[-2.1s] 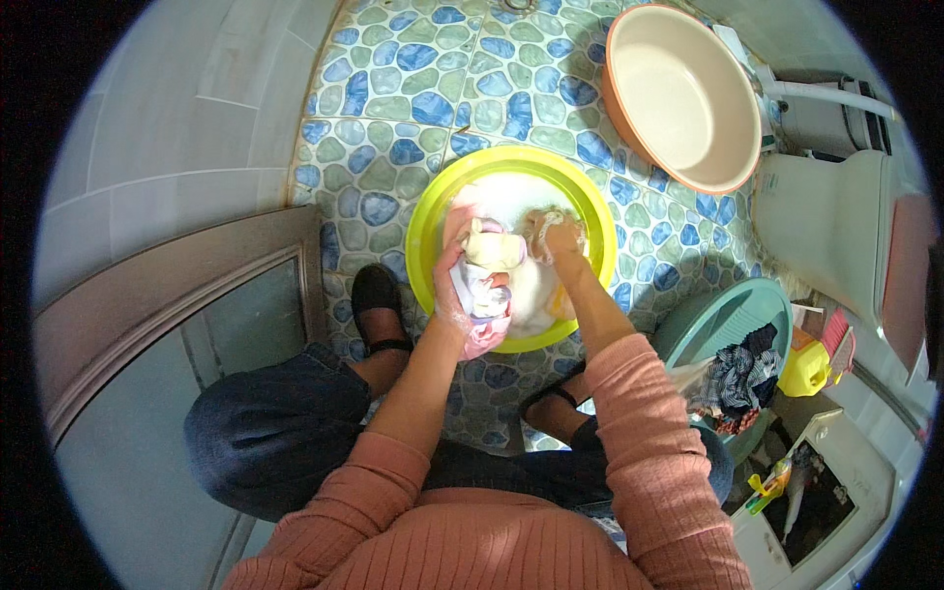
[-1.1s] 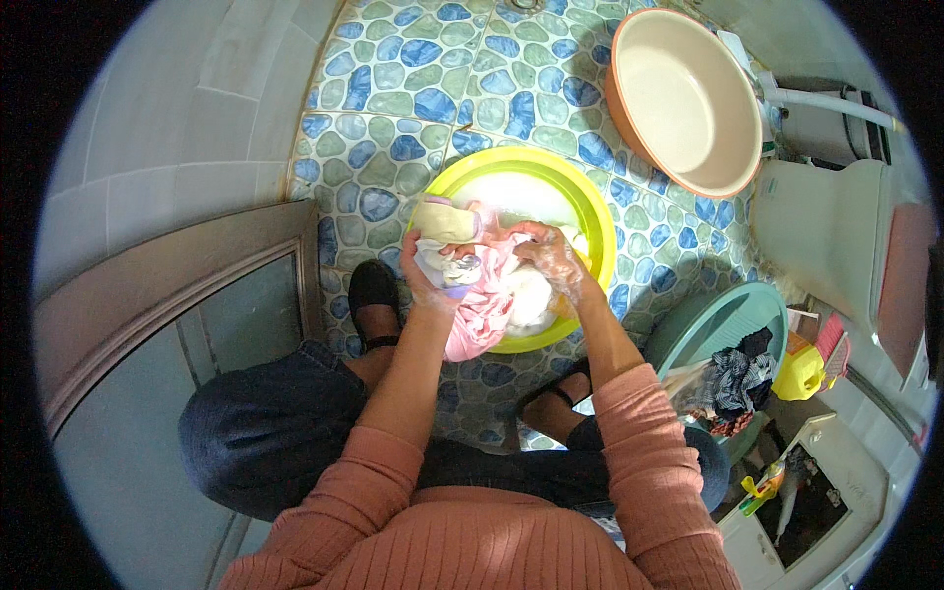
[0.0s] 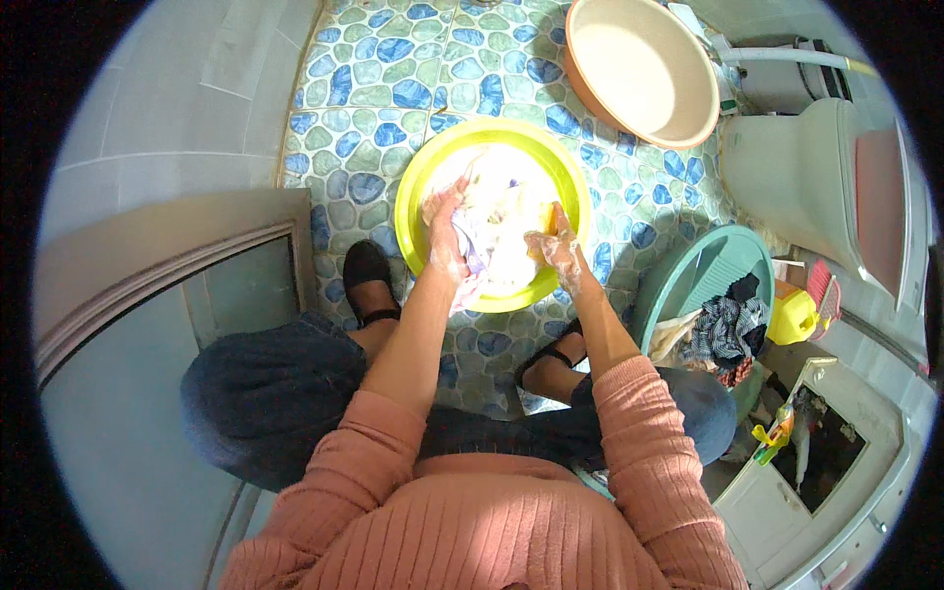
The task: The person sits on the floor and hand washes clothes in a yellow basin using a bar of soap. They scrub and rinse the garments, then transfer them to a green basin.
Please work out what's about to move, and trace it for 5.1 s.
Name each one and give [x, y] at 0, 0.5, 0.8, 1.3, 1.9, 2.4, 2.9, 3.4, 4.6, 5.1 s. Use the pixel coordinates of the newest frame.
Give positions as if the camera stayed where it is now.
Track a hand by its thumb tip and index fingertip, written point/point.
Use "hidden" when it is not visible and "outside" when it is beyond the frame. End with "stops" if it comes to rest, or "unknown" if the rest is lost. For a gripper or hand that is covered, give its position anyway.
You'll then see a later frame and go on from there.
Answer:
yellow-orange soap bar: [549, 229] [543, 220] [546, 222] [560, 230] [586, 245] [524, 292] [521, 319] [581, 274] [507, 304] [566, 255]
white garment with lavender trim: [472, 240] [490, 243] [476, 232] [528, 256] [542, 277] [540, 288] [537, 298] [534, 309] hidden [524, 293]
pink garment: [448, 218] [467, 280] stops
left hand: [460, 194]/[474, 178] [488, 190]/[490, 177] [462, 190]/[477, 183] [516, 226]/[535, 215] [529, 241]/[555, 218] [501, 246]/[527, 232] [498, 262]/[545, 250] [529, 260]/[564, 245] [506, 263]/[526, 247] [512, 255]/[548, 240]
right hand: [534, 228]/[550, 214] [526, 229]/[553, 210] [533, 205]/[554, 188] [535, 223]/[557, 197] [570, 229]/[590, 196] [514, 286]/[533, 240] [496, 319]/[520, 267] [562, 258]/[593, 213] [486, 314]/[516, 259] [543, 270]/[572, 222]

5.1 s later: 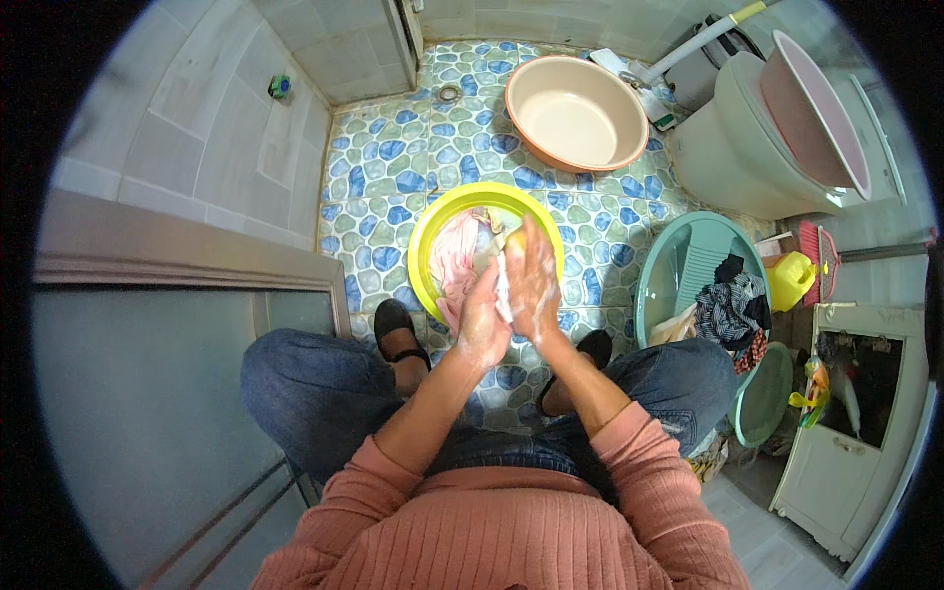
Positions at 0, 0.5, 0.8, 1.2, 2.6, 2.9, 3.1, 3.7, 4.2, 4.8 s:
yellow-orange soap bar: [518, 243] [479, 261] [528, 256] [553, 253] [521, 251] [526, 257] stops
white garment with lavender trim: [503, 288] [474, 292] [502, 293] [485, 254] [487, 256] [535, 295] [489, 290] [537, 299] [502, 245] [520, 266]
left hand: [485, 258]/[512, 247] [470, 257]/[498, 244] [488, 264]/[504, 252] [445, 241]/[475, 227] [485, 246]/[483, 238] [550, 301]/[540, 281] [493, 245]/[483, 245] [564, 289]/[559, 275] [522, 244]/[515, 223] [522, 259]/[516, 230]
right hand: [507, 261]/[522, 226] [474, 297]/[499, 251] [511, 253]/[545, 225] [559, 227]/[550, 218] [521, 249]/[532, 252] [532, 240]/[502, 244] [503, 264]/[485, 262] [532, 248]/[495, 246] [503, 266]/[492, 248] [541, 245]/[510, 238]

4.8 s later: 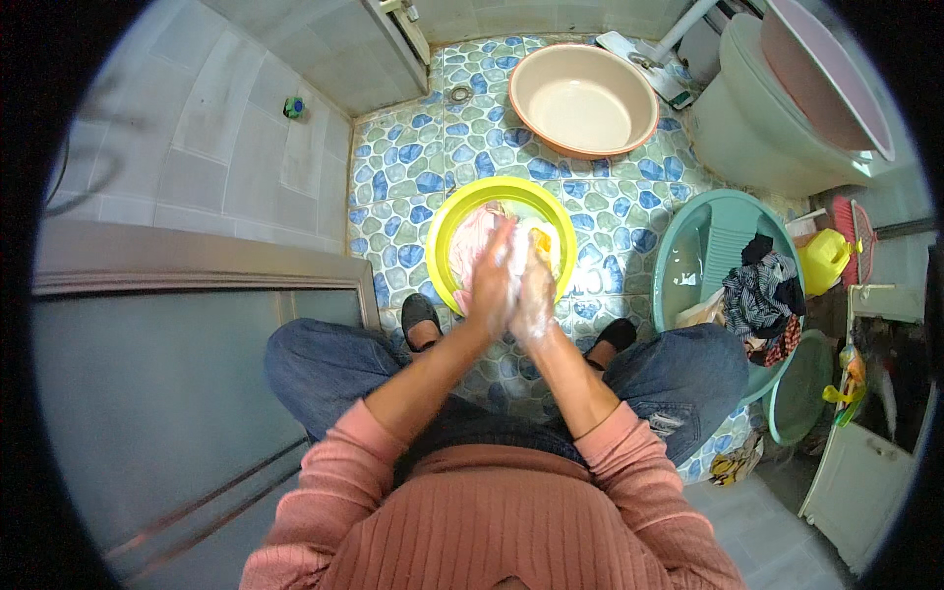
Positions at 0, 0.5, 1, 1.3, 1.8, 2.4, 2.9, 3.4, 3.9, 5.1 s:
yellow-orange soap bar: [541, 245] [541, 245] [541, 245] [541, 245] [541, 245] [541, 245] [536, 245] [537, 256] [451, 292] [482, 280]
white garment with lavender trim: [518, 255] [527, 254] [499, 255] [532, 297] [498, 247] [455, 252] stops
pale yellow and lilac socks: [502, 212] [502, 212] [502, 212] [502, 212] [502, 212] [502, 212] [493, 225] [485, 238] [490, 225] [497, 200]
cream white garment: [512, 242] [512, 242] [512, 242] [512, 242] [512, 242] [512, 242] [512, 242] [495, 236] [473, 218] [458, 250]
left hand: [517, 248]/[513, 221] [522, 270]/[514, 244] [502, 237]/[504, 224] [514, 260]/[511, 233] [434, 239]/[450, 223] [509, 281]/[494, 250] [505, 230]/[517, 212] [485, 234]/[491, 231] [486, 227]/[498, 208] [490, 181]/[508, 180]
right hand: [533, 233]/[507, 229] [520, 253]/[498, 252] [497, 260]/[486, 252] [515, 255]/[499, 250] [535, 232]/[535, 215] [554, 247]/[561, 240] [529, 265]/[550, 238] [517, 260]/[526, 259] [455, 305]/[459, 269] [474, 289]/[490, 257]

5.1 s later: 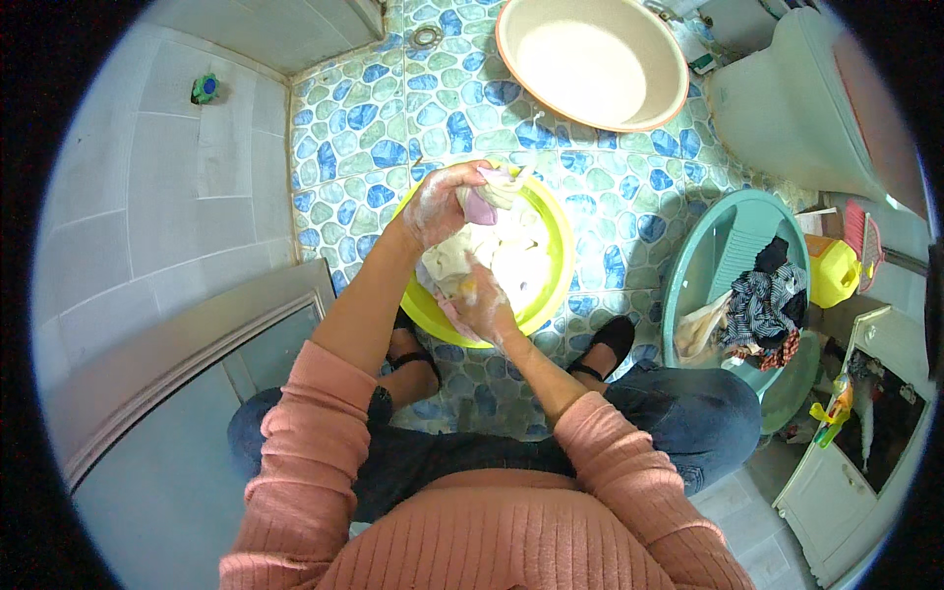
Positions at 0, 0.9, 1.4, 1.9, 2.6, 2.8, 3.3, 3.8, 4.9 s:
yellow-orange soap bar: [466, 288] [594, 325] [487, 407] [616, 387] [602, 324] [574, 337] [548, 326] [596, 311] [502, 365]
pale yellow and lilac socks: [488, 196] [518, 275] [536, 280] [529, 328] [568, 357] [554, 286] [543, 320] [537, 339] hidden
left hand: [482, 177]/[505, 173] [466, 258]/[499, 235] [489, 247]/[546, 243] [491, 260]/[560, 250] [576, 319]/[563, 268] [551, 297]/[556, 262] [539, 287]/[559, 277] [545, 307]/[556, 311] [516, 293]/[547, 283]
right hand: [455, 294]/[474, 254] [584, 273]/[592, 212] [493, 359]/[490, 305] [577, 321]/[633, 251] [584, 282]/[608, 265] [562, 301]/[605, 268] [545, 308]/[584, 259] [583, 277]/[597, 269] [533, 352]/[572, 295]

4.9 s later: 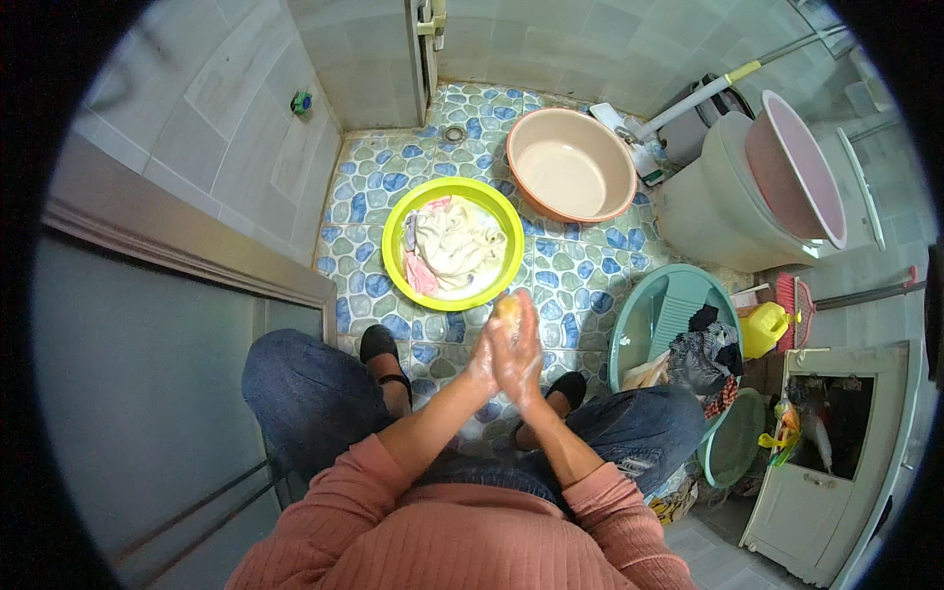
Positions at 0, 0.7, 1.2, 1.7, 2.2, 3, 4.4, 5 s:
yellow-orange soap bar: [509, 311] [548, 319] [569, 313] [572, 317] [546, 317] [583, 310] [538, 322] hidden
pale yellow and lilac socks: hidden hidden hidden [542, 311] [517, 297] [520, 322] [531, 299] [470, 279]
left hand: [506, 313]/[529, 309] [527, 320]/[544, 312] [539, 323]/[550, 316] [544, 325]/[552, 312] [508, 301]/[525, 294] [515, 315]/[524, 312] [540, 309]/[543, 290] [448, 274]/[454, 265]
right hand: [519, 339]/[548, 308] [528, 322]/[550, 303] [544, 309]/[553, 295] [557, 311]/[563, 298] [532, 313]/[556, 294] [555, 300]/[559, 302] [532, 312]/[546, 293] [481, 233]/[481, 243]

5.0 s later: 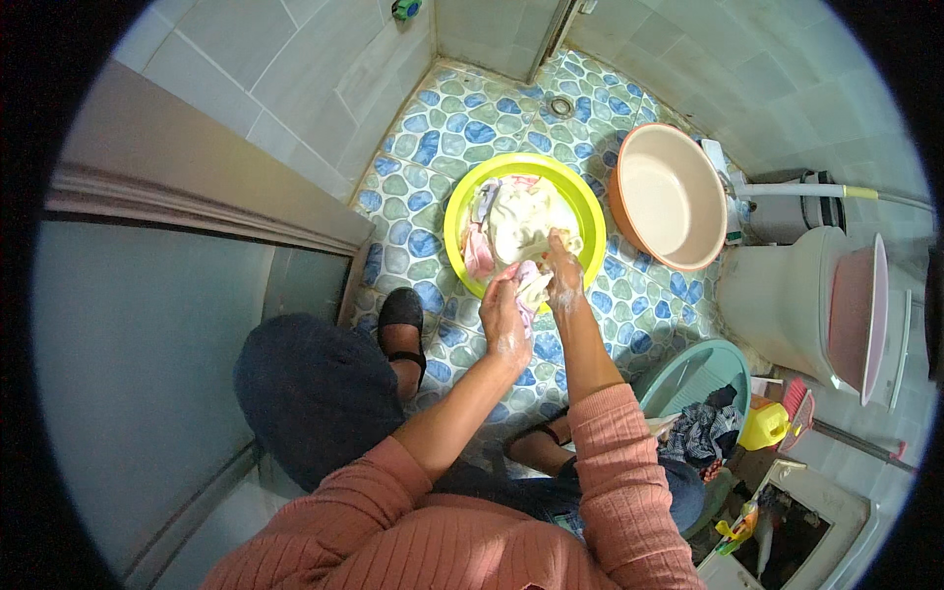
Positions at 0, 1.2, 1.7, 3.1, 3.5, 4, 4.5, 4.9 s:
pale yellow and lilac socks: [529, 289] [593, 360] [583, 359] [563, 349] [574, 356] [582, 361] [579, 366] [585, 353]
left hand: [508, 277]/[516, 266] [597, 367]/[608, 335] [579, 325]/[593, 320] [564, 282]/[591, 287] [603, 320]/[608, 291] [569, 329]/[576, 300] [573, 334]/[588, 308] [561, 319]/[579, 298]
right hand: [551, 233]/[543, 238] [625, 360]/[627, 329] [640, 357]/[631, 337] [607, 351]/[604, 330] [614, 355]/[592, 329] [601, 385]/[614, 378] [615, 381]/[630, 338] [628, 360]/[633, 329]

